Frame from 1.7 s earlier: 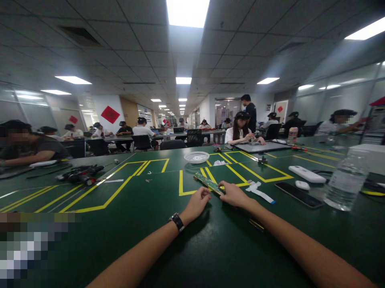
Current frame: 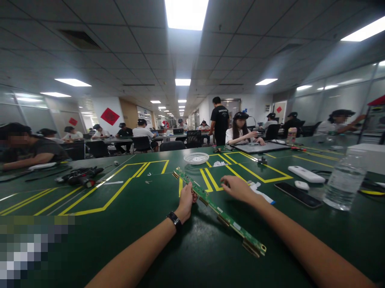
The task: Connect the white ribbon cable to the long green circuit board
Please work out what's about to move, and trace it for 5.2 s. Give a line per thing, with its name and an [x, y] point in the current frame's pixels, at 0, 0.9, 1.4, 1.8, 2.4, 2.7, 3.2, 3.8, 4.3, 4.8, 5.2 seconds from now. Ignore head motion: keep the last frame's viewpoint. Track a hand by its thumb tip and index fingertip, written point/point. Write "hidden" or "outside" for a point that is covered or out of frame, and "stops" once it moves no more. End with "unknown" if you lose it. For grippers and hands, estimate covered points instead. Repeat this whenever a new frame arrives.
long green circuit board: [208, 202] [212, 212] [204, 215] [204, 216] [205, 216] [204, 216] [204, 216] [223, 191] [223, 181] [226, 181] [226, 182]
white ribbon cable: [259, 192] [237, 199] [229, 207] [228, 207] [228, 208] [227, 210] [226, 210] [249, 191] [246, 194] stops
left hand: [193, 181]/[193, 190] [206, 188]/[207, 200] [207, 188]/[209, 197] [205, 188]/[208, 195] [205, 188]/[208, 196] [207, 189]/[209, 196] [206, 188]/[208, 197] [189, 182]/[192, 182] [194, 184]/[198, 184] [195, 184]/[197, 184] [197, 185]/[200, 186]
right hand: [223, 185]/[222, 184] [226, 191]/[225, 188] [215, 196]/[215, 197] [210, 193]/[214, 198] [210, 195]/[214, 199] [210, 196]/[213, 199] [209, 196]/[213, 201] [238, 181]/[241, 174] [242, 183]/[244, 178] [238, 184]/[239, 182] [240, 184]/[240, 183]

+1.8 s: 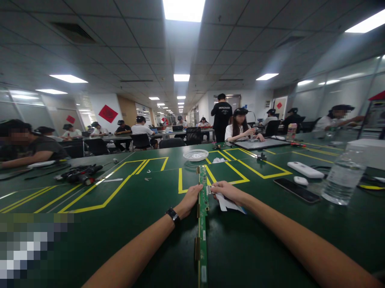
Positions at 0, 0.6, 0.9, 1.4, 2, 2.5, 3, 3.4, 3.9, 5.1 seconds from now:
long green circuit board: [203, 212] [203, 212] [203, 212] [202, 212] [222, 187] [222, 178] [225, 177] stops
white ribbon cable: [227, 203] [226, 204] [226, 206] [225, 206] [248, 187] [245, 190] [243, 191] [241, 188] stops
left hand: [204, 184]/[207, 192] [204, 185]/[207, 192] [206, 185]/[208, 193] [205, 185]/[207, 193] [188, 179]/[191, 179] [193, 180]/[197, 181] [194, 181]/[196, 180] [196, 182]/[199, 182] [200, 184]/[201, 183] [230, 215]/[238, 202]
right hand: [209, 190]/[213, 194] [209, 192]/[213, 195] [209, 192]/[213, 195] [208, 192]/[212, 197] [237, 177]/[240, 170] [242, 179]/[244, 174] [237, 181]/[238, 179] [239, 180]/[239, 179] [239, 181]/[236, 176] [204, 192]/[195, 190]

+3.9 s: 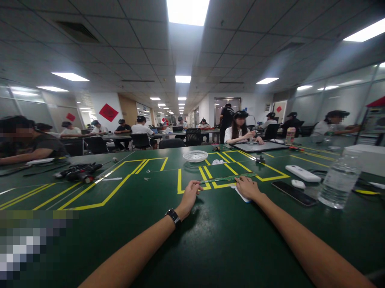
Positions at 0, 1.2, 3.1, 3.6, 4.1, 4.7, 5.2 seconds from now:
long green circuit board: [226, 179] [227, 177] [227, 177] [227, 177] [220, 182] [216, 184] [215, 188]
left hand: [199, 185]/[201, 184] [228, 215]/[236, 203] [246, 209]/[246, 207] [252, 214]/[258, 206] [248, 220]/[254, 203] [221, 240]/[229, 233] [213, 222]/[217, 214]
right hand: [238, 182]/[235, 178] [203, 193]/[194, 190] [207, 188]/[204, 187] unknown

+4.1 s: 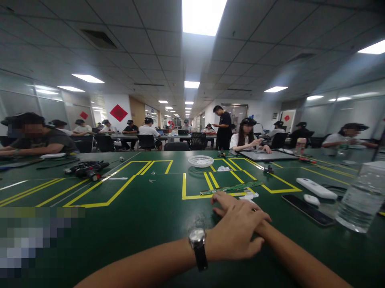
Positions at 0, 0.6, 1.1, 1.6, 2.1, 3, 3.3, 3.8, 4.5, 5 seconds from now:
long green circuit board: [231, 192] [224, 193] [223, 197] [221, 201] [209, 212] [205, 219] [206, 219] [207, 219] [209, 221] [209, 223]
white ribbon cable: [251, 197] [251, 197] [251, 197] [251, 197] [251, 197] [252, 205] [256, 209] [246, 208] [232, 218] [231, 220]
left hand: [263, 239]/[270, 219] [231, 257]/[241, 250] [222, 235]/[226, 226] [214, 213]/[214, 205] [197, 193]/[199, 198] [199, 196]/[205, 204] [201, 196]/[207, 204] [204, 199]/[208, 209] [208, 200]/[211, 212] [209, 202]/[212, 212]

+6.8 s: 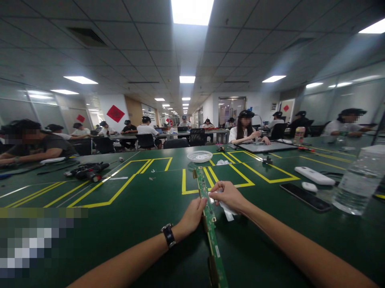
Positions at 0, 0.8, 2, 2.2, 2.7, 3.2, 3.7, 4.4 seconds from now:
long green circuit board: [209, 214] [217, 210] [231, 182] [231, 182] [231, 182] [231, 182] [230, 197] [237, 198]
white ribbon cable: [227, 211] [238, 203] [255, 198] [260, 195] stops
left hand: [208, 197]/[214, 203] [197, 190]/[198, 187] [211, 208]/[215, 204] [214, 212]/[218, 210] [217, 219]/[221, 215] [219, 224]/[224, 220] [219, 222]/[226, 223] [217, 218]/[223, 216]
right hand: [209, 195]/[212, 194] [221, 187]/[221, 186] [245, 183]/[245, 182] [245, 183]/[245, 181] [246, 184]/[245, 179] [231, 187]/[230, 178] [226, 190]/[224, 187] [233, 193]/[232, 191]

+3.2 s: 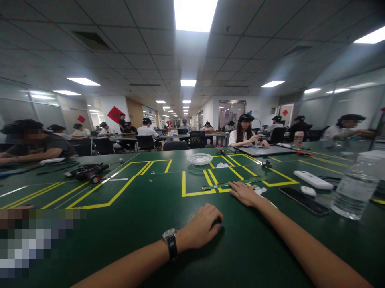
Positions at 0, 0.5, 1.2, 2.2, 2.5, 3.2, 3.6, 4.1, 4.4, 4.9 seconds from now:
long green circuit board: [231, 185] [230, 200] [236, 201] [214, 204] [208, 205] [203, 217] [209, 214] [209, 216] [205, 216] [205, 215]
left hand: [219, 226]/[224, 223] [219, 225]/[226, 225] [217, 220]/[223, 218] [200, 193]/[201, 194] [197, 190]/[197, 192] [196, 190]/[197, 193] [195, 190]/[194, 193] [196, 190]/[197, 193] [194, 190]/[196, 195] [197, 191]/[201, 195]
right hand: [231, 190]/[230, 181] [226, 193]/[224, 190] [233, 196]/[232, 194] [213, 206]/[211, 200] [207, 214]/[203, 199] [203, 213]/[199, 203] [207, 204]/[204, 201] [205, 206]/[203, 202] [203, 208]/[202, 202] [221, 187]/[219, 181]

